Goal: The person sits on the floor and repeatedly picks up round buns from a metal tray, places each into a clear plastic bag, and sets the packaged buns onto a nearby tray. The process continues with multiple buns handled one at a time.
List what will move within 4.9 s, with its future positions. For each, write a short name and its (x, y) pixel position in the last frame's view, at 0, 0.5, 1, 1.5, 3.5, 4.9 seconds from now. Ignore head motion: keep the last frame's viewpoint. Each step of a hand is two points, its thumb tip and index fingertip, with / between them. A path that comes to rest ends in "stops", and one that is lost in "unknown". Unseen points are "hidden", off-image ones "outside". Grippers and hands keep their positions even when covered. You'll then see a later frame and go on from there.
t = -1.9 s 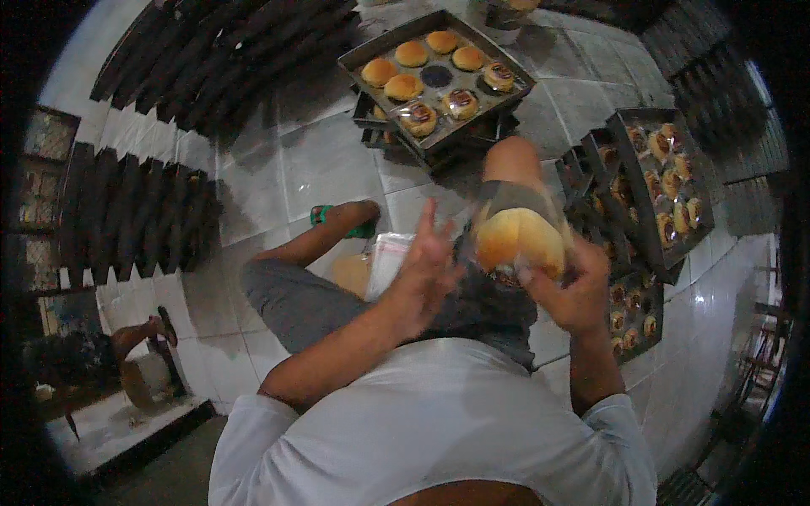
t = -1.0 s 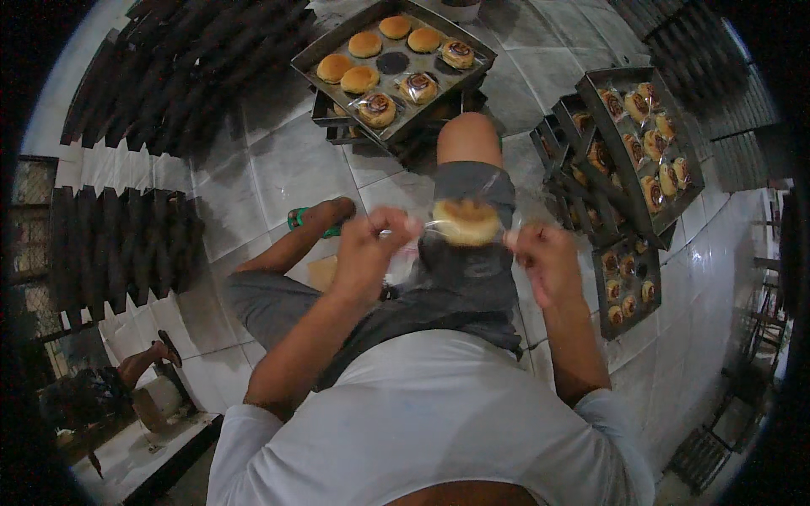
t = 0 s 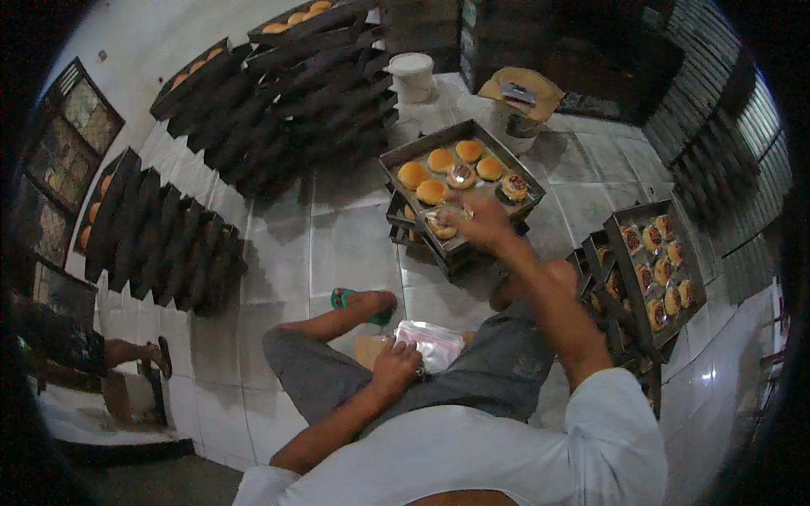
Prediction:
round golden bun: (432, 191) (432, 191) (432, 191) (432, 191) (416, 280) (408, 316)
clear printed plastic bag: hidden hidden (418, 350) (337, 279) (365, 271) (409, 326)
left hand: (412, 365)/(418, 353) (413, 367)/(420, 348) (425, 385)/(421, 377) (338, 288)/(338, 289) (372, 286)/(384, 283) (404, 339)/(409, 344)
right hand: (445, 221)/(453, 198) (437, 345)/(441, 324) (432, 375)/(432, 360) (413, 242)/(415, 244) (418, 284)/(417, 273) (424, 317)/(427, 313)

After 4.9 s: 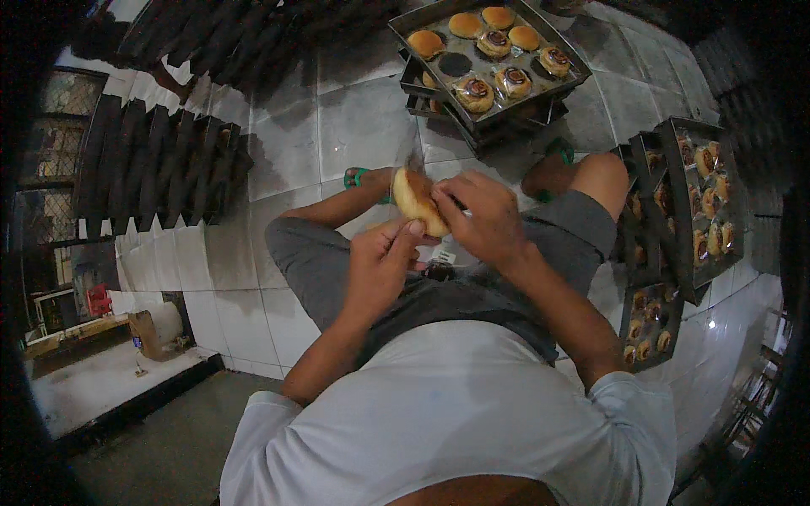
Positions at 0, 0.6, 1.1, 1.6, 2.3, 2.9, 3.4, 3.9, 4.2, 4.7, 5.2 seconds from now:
round golden bun: (419, 202) (450, 197) (446, 191) (425, 159) (538, 244) (556, 202) (548, 238) (450, 60) stops
clear printed plastic bag: (421, 215) (448, 225) (445, 202) (423, 169) (539, 234) (553, 205) (547, 234) (450, 60) stops
clear printed plastic bag: hidden hidden hidden hidden hidden hidden hidden hidden (438, 237) (369, 140) (318, 206)
left hand: (415, 233)/(422, 238) (403, 223)/(423, 254) (405, 157)/(469, 152) (354, 156)/(434, 130) (525, 203)/(523, 205) (514, 203)/(508, 201) (511, 224)/(509, 224) (435, 256)/(444, 233) (437, 276)/(438, 257) (370, 150)/(379, 164) (311, 205)/(314, 199)
right hand: (440, 204)/(444, 197) (469, 196)/(473, 190) (469, 169)/(487, 112) (418, 263)/(428, 257) (588, 228)/(584, 226) (593, 243)/(596, 250) (559, 239)/(567, 220) (461, 89)/(463, 63) (452, 262)/(453, 247) (415, 156)/(416, 167) (476, 219)/(476, 197)

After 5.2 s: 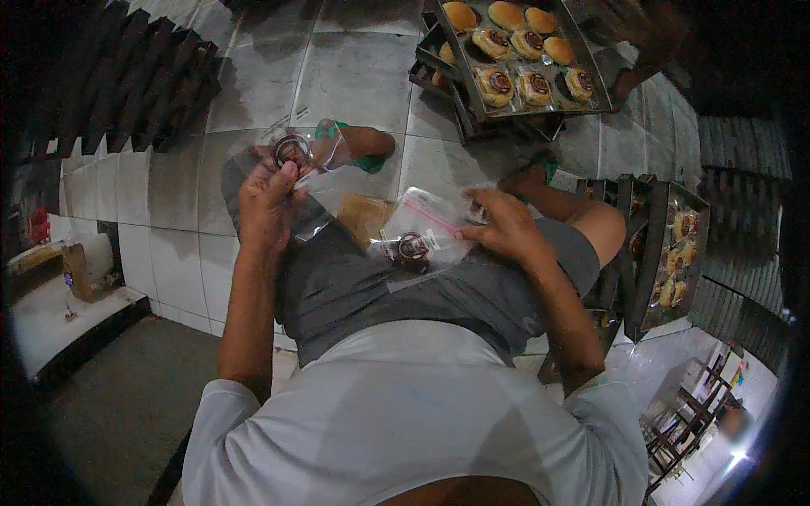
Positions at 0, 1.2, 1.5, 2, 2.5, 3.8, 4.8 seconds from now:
round golden bun: (458, 16) (479, 9) (417, 80) (449, 155) (407, 171) (506, 198) (508, 174)
clear printed plastic bag: (297, 162) (354, 135) (327, 106) (371, 71) (413, 135) (501, 221) (508, 178)
left hand: (291, 160)/(294, 152) (350, 119)/(352, 137) (314, 107)/(336, 116) (422, 136)/(406, 97) (335, 142)/(397, 131) (410, 125)/(517, 144) (451, 114)/(506, 129)
right hand: (466, 218)/(471, 195) (467, 9)/(478, 14) (414, 106)/(436, 73) (459, 145)/(452, 118) (376, 233)/(399, 158) (442, 283)/(455, 271) (513, 292)/(524, 263)

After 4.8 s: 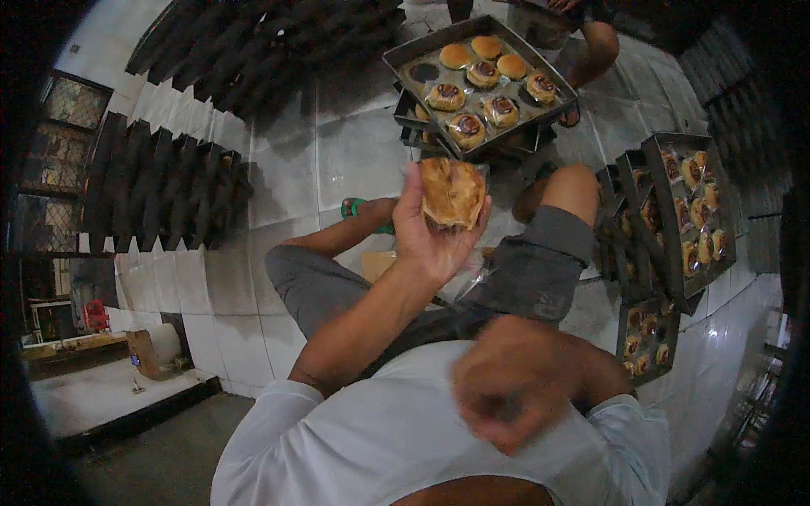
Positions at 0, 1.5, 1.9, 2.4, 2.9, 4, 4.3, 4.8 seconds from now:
round golden bun: (452, 192) (529, 240) (540, 273) (484, 28) (427, 65) stops
round golden bun: (511, 66) (511, 66) (511, 66) (511, 66) (511, 66) (515, 63) (446, 131) (423, 207)
clear printed plastic bag: (452, 195) (529, 242) (541, 272) (484, 28) (427, 65) stops
clear printed plastic bag: hidden hidden hidden (447, 259) (419, 219) (387, 226) (377, 193) (389, 170)
left hand: (400, 164)/(453, 158) (496, 255)/(492, 256) (508, 275)/(502, 269) (434, 290)/(433, 264) (412, 254)/(417, 242) (374, 201)/(377, 206) (342, 178)/(367, 188) (378, 190)/(398, 184)
right hand: (478, 283)/(478, 255) (574, 284)/(576, 288) (564, 280)/(565, 260) (490, 48)/(495, 25) (446, 234)/(442, 236) (508, 67)/(517, 68) (462, 141)/(467, 130) (447, 198)/(446, 170)

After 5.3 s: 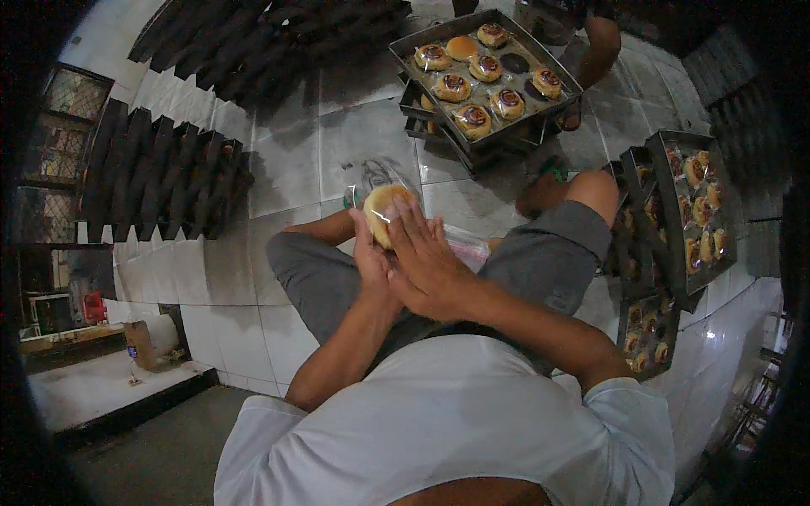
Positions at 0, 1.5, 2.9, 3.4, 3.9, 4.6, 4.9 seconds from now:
round golden bun: (390, 213) (442, 185) (551, 215) (534, 262) (475, 150) (504, 60) (504, 60)
clear printed plastic bag: (383, 192) (444, 197) (546, 216) (533, 261) (472, 150) (504, 60) (504, 60)
left hand: (352, 212)/(390, 195) (401, 172)/(452, 155) (500, 200)/(496, 207) (502, 268)/(494, 265) (417, 261)/(426, 250) (427, 283)/(434, 269) (426, 279)/(430, 271)
right hand: (404, 258)/(395, 207) (439, 303)/(438, 288) (582, 239)/(584, 248) (573, 264)/(580, 258) (492, 165)/(488, 124) (448, 293)/(450, 249) (450, 275)/(462, 228)

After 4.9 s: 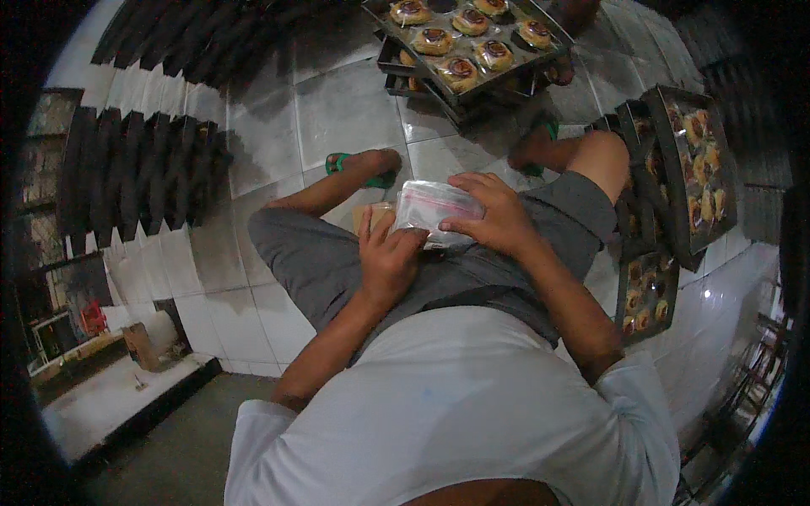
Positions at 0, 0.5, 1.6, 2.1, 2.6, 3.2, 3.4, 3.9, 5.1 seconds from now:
bun in clear printed bag: (471, 20) (471, 20) (477, 12) (600, 76) (743, 180) (731, 176) hidden hidden hidden
round golden bun: (432, 40) (432, 40) (436, 34) (583, 187) (718, 143) (714, 141) hidden hidden hidden
round golden bun: (409, 11) (409, 11) (403, 6) (454, 106) (725, 101) (724, 114) hidden hidden hidden
round golden bun: (491, 5) (491, 5) outside (598, 5) (760, 200) (751, 192) hidden hidden hidden
clear printed plastic bag: (432, 40) (432, 40) (436, 34) (586, 182) (718, 143) (714, 141) hidden hidden hidden
clear printed plastic bag: (409, 11) (409, 11) (403, 6) (457, 101) (725, 101) (724, 114) hidden hidden hidden
clear printed plastic bag: (491, 5) (491, 5) outside (598, 5) (760, 200) (751, 192) hidden hidden hidden
clear printed plastic bag: (433, 215) (421, 219) (308, 217) (320, 186) (340, 181) (391, 161) (409, 154) (426, 234) (432, 204)
square metal baking tray: (467, 32) (467, 32) (470, 23) (568, 94) (731, 173) (710, 168) stops
left hand: (417, 243)/(422, 233) (465, 263)/(449, 268) (328, 239)/(331, 237) (318, 201)/(328, 194) (337, 201)/(348, 194) (376, 191)/(389, 178) (416, 216)/(415, 202) (417, 278)/(410, 277) (454, 254)/(448, 252)
right hand: (444, 236)/(452, 185) (456, 187)/(452, 185) (487, 75)/(485, 78) (679, 260)/(668, 235) (700, 204)/(692, 196) (498, 159)/(481, 163) (447, 154)/(445, 152) (432, 203)/(432, 181) (463, 191)/(462, 195)

